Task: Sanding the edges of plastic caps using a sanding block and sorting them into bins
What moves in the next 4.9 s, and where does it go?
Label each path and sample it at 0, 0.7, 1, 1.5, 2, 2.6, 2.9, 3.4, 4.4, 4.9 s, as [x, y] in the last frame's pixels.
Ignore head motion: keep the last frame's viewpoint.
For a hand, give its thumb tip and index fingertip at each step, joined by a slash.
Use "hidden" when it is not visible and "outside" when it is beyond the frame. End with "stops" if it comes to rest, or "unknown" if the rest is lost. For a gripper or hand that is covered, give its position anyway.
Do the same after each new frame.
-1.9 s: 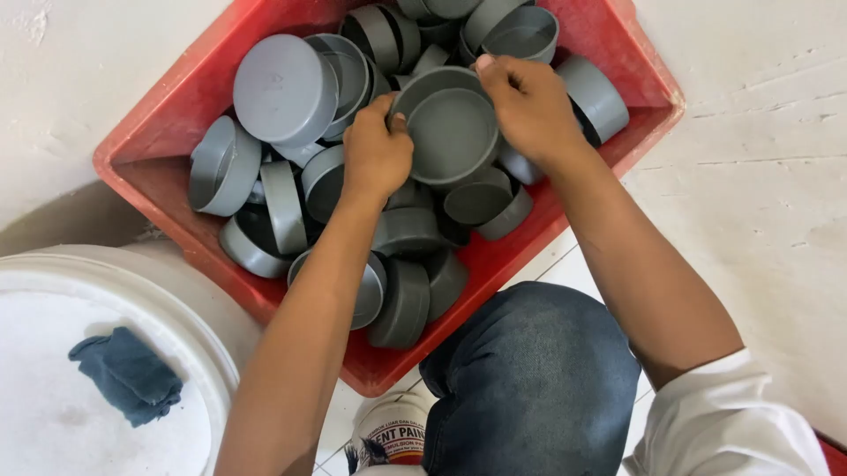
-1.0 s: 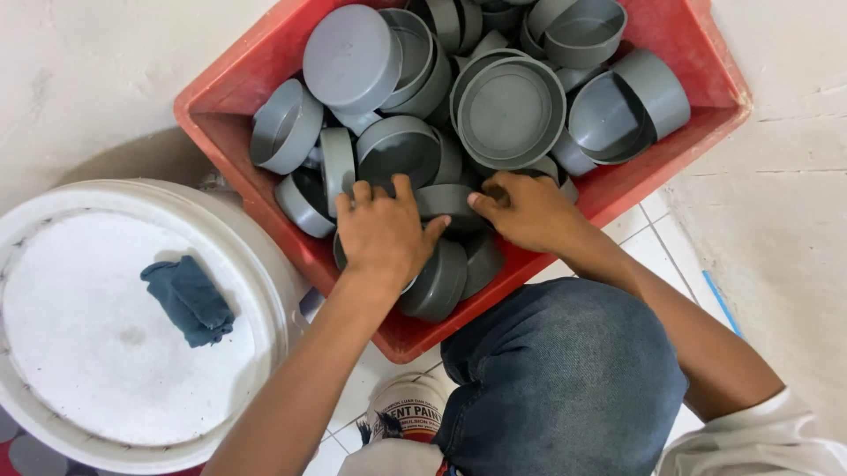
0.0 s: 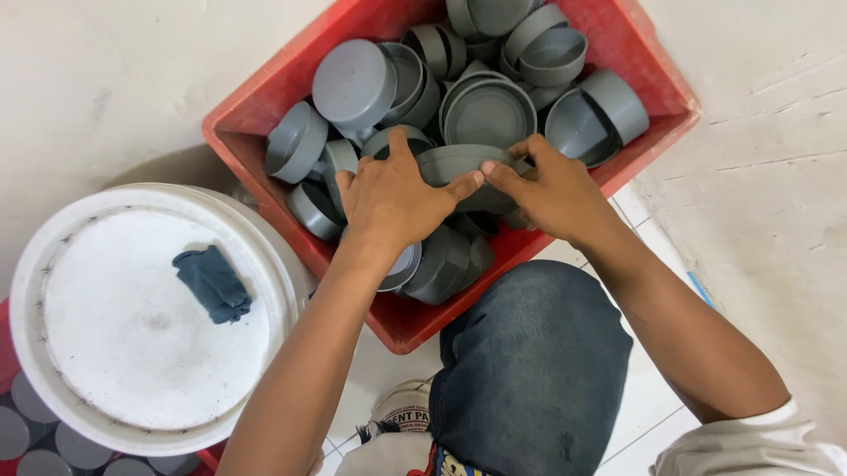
gray plastic cap: [466, 175] [216, 271] [57, 371] [135, 368] [99, 401] [82, 398] [82, 398] [82, 398] [130, 370] [145, 350]
dark blue sanding pad: [213, 283] [213, 283] [213, 283] [213, 283] [202, 281] [124, 394] [148, 398] [103, 403] [169, 334] [165, 316]
left hand: [481, 175]/[401, 132] [245, 360]/[39, 250] [125, 435]/outside [174, 424]/[31, 400] [139, 435]/outside [118, 409]/[112, 377] [150, 398]/[144, 375] [98, 423]/[118, 381] [206, 391]/[65, 367] [212, 377]/[93, 351]
right hand: [486, 163]/[509, 160] [277, 344]/[282, 203] [139, 419]/[78, 320] [191, 394]/[165, 337] [216, 309]/[206, 281] [137, 414]/[106, 362] [126, 389]/[116, 392] [128, 435]/[81, 423] [166, 350]/[154, 347] [186, 328]/[160, 329]

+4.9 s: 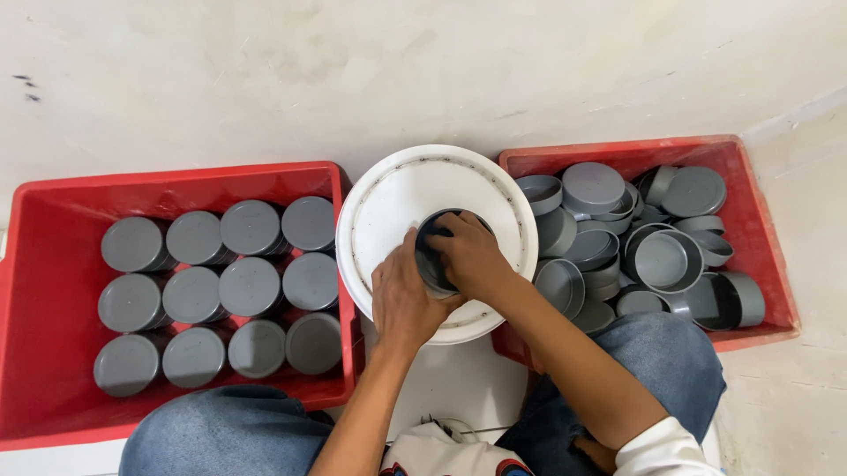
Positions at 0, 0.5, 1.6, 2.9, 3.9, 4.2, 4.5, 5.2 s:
dark blue sanding pad: [435, 238] [440, 235] [438, 237] [435, 253] [446, 260] [445, 274] [438, 263] [448, 283]
right hand: [448, 254]/[427, 244] [450, 253]/[437, 242] [446, 251]/[428, 244] [444, 266]/[429, 262] [437, 228]/[444, 220] [432, 263]/[421, 260] [433, 252]/[425, 246] [449, 269]/[437, 276]

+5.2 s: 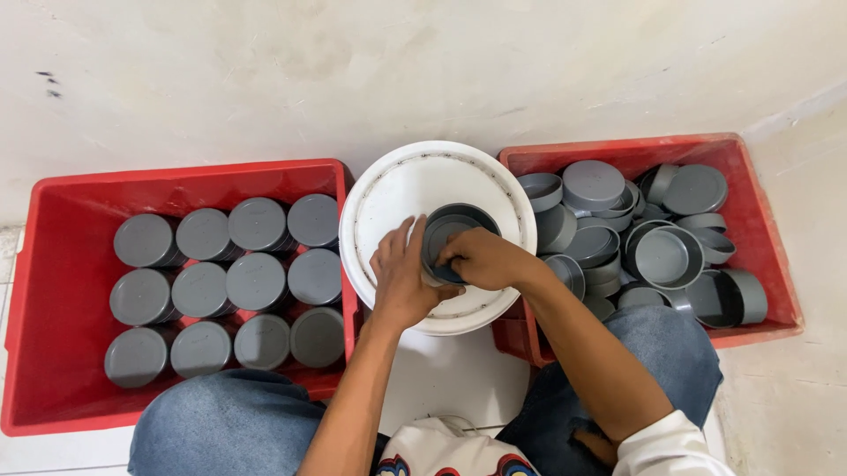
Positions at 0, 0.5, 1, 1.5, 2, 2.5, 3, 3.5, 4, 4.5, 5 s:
dark blue sanding pad: [449, 272] [440, 262] [443, 264] [457, 239] [469, 217] [467, 209] [503, 215] [493, 213] [475, 225] [500, 225] [515, 215]
left hand: [459, 295]/[420, 219] [457, 284]/[408, 210] [467, 284]/[418, 213] [465, 285]/[422, 216] [473, 287]/[426, 218] [473, 285]/[426, 217] [468, 275]/[457, 271] [433, 231]/[434, 245] [455, 254]/[447, 215] stops
right hand: [450, 259]/[439, 267] [441, 254]/[426, 256] [444, 259]/[433, 264] [459, 270]/[460, 273] [481, 234]/[476, 229] [467, 212]/[464, 210] [503, 204]/[500, 198] [491, 221]/[479, 212] [463, 229]/[453, 226] [488, 208]/[483, 207] [516, 204]/[510, 196]

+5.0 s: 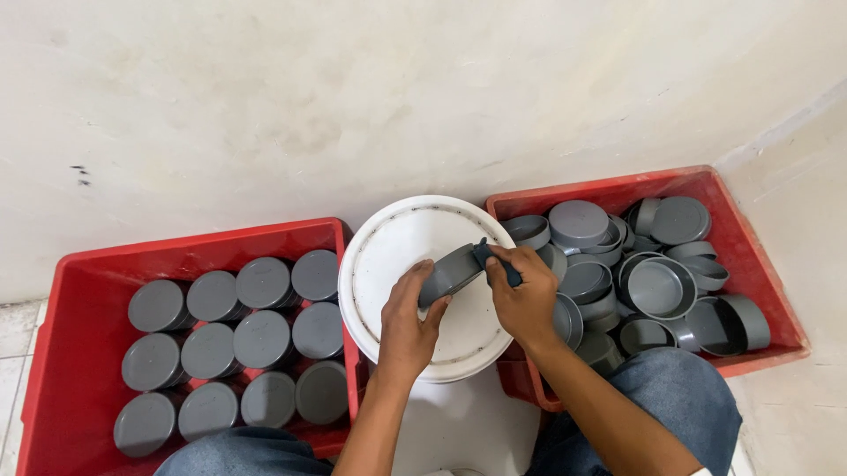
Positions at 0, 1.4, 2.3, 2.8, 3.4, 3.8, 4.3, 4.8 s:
dark blue sanding pad: [498, 262] [515, 267] [498, 263] [459, 266] [480, 256] [497, 252] [468, 259] [491, 250]
right hand: [497, 251]/[492, 244] [524, 251]/[513, 253] [501, 257]/[497, 247] [461, 270]/[456, 260] [477, 254]/[474, 241] [494, 250]/[492, 240] [470, 265]/[461, 255] [487, 247]/[484, 236]

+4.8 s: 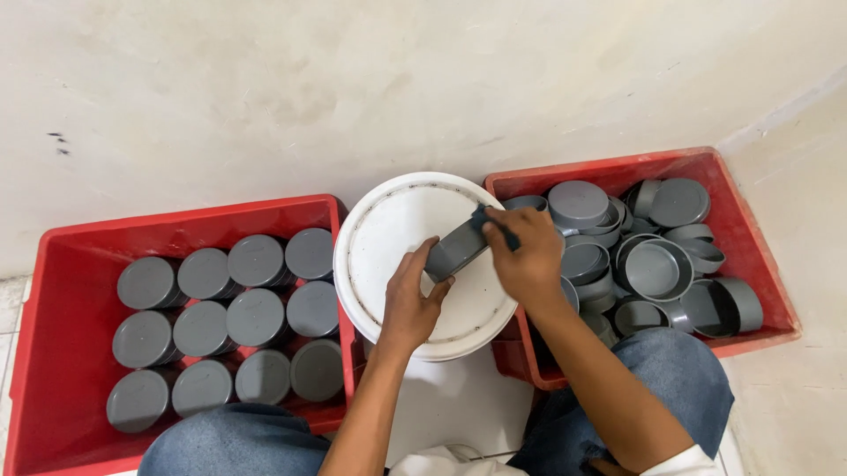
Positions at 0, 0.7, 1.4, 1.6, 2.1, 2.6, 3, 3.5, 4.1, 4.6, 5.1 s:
gray plastic cap: [457, 249] [450, 252] [450, 253] [447, 253] [457, 248] [460, 244] [455, 250] [444, 245] [440, 257] stops
dark blue sanding pad: [494, 226] [460, 246] [484, 229] [455, 248] [499, 229] [444, 259] [487, 227] [491, 249] [492, 251] [482, 252] [441, 272]
left hand: [450, 281]/[438, 240] [445, 285]/[432, 236] [443, 282]/[433, 241] [447, 281]/[438, 240] [439, 289]/[429, 237] [440, 288]/[408, 228] [440, 283]/[423, 226] [418, 274]/[406, 231] [420, 273]/[396, 253] [447, 304]/[402, 235] [446, 304]/[390, 236]
right hand: [489, 223]/[486, 211] [456, 258]/[447, 253] [482, 227]/[476, 215] [455, 256]/[441, 252] [497, 221]/[493, 212] [445, 266]/[437, 267] [490, 223]/[484, 212] [492, 232]/[488, 231] [488, 246]/[493, 241] [478, 261]/[472, 254] [440, 283]/[430, 280]

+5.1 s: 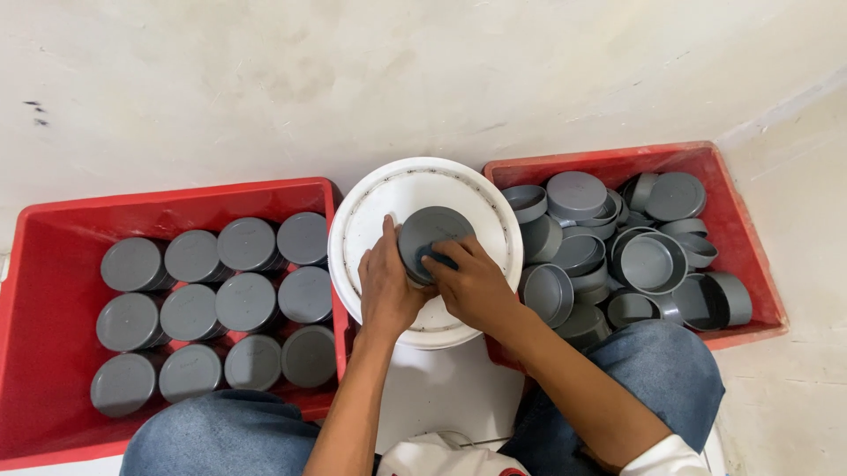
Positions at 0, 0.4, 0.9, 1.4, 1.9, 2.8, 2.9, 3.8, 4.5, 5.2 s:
dark blue sanding pad: [437, 258] [416, 253] [419, 257] [463, 227] [438, 219] [419, 239] [421, 256] [436, 258] [476, 235] hidden
left hand: [441, 291]/[386, 219] [431, 289]/[386, 221] [421, 285]/[383, 221] [443, 291]/[385, 218] [442, 292]/[387, 221] [439, 289]/[386, 221] [436, 288]/[387, 221] [440, 290]/[384, 219] [444, 292]/[400, 231] [421, 303]/[394, 210]
right hand: [436, 268]/[426, 265] [417, 263]/[407, 257] [420, 268]/[407, 258] [459, 234]/[454, 225] [440, 230]/[430, 221] [423, 254]/[411, 245] [427, 270]/[413, 262] [443, 272]/[427, 265] [480, 251]/[480, 230] [456, 286]/[451, 239]

